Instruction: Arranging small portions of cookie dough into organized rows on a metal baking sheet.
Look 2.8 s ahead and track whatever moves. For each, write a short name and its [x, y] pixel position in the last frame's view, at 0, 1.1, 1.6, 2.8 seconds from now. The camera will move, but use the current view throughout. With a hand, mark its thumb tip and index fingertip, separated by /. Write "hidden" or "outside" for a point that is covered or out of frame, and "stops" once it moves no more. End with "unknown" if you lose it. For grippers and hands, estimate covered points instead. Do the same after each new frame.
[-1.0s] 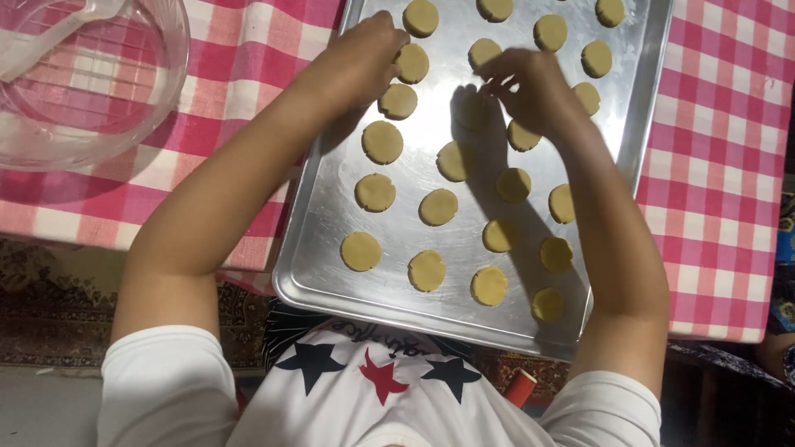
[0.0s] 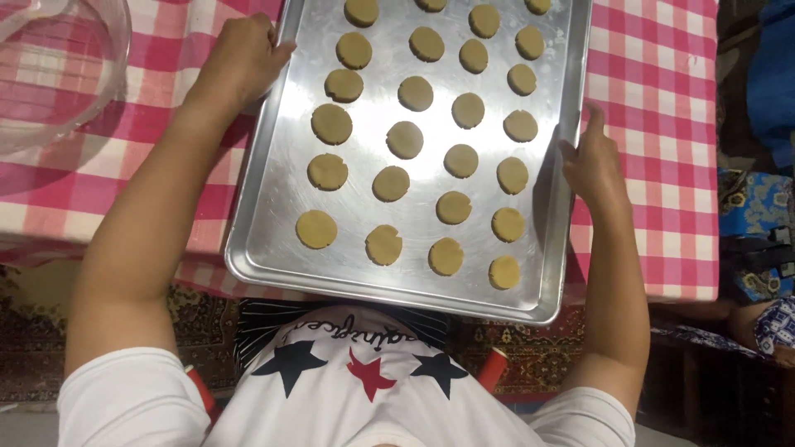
left hand: [291, 42]/[275, 54] [285, 44]/[273, 57] [330, 28]/outside [432, 162]/[445, 158]
right hand: [562, 148]/[584, 108] [567, 152]/[587, 118] [580, 127]/[603, 85] [757, 190]/[762, 214]

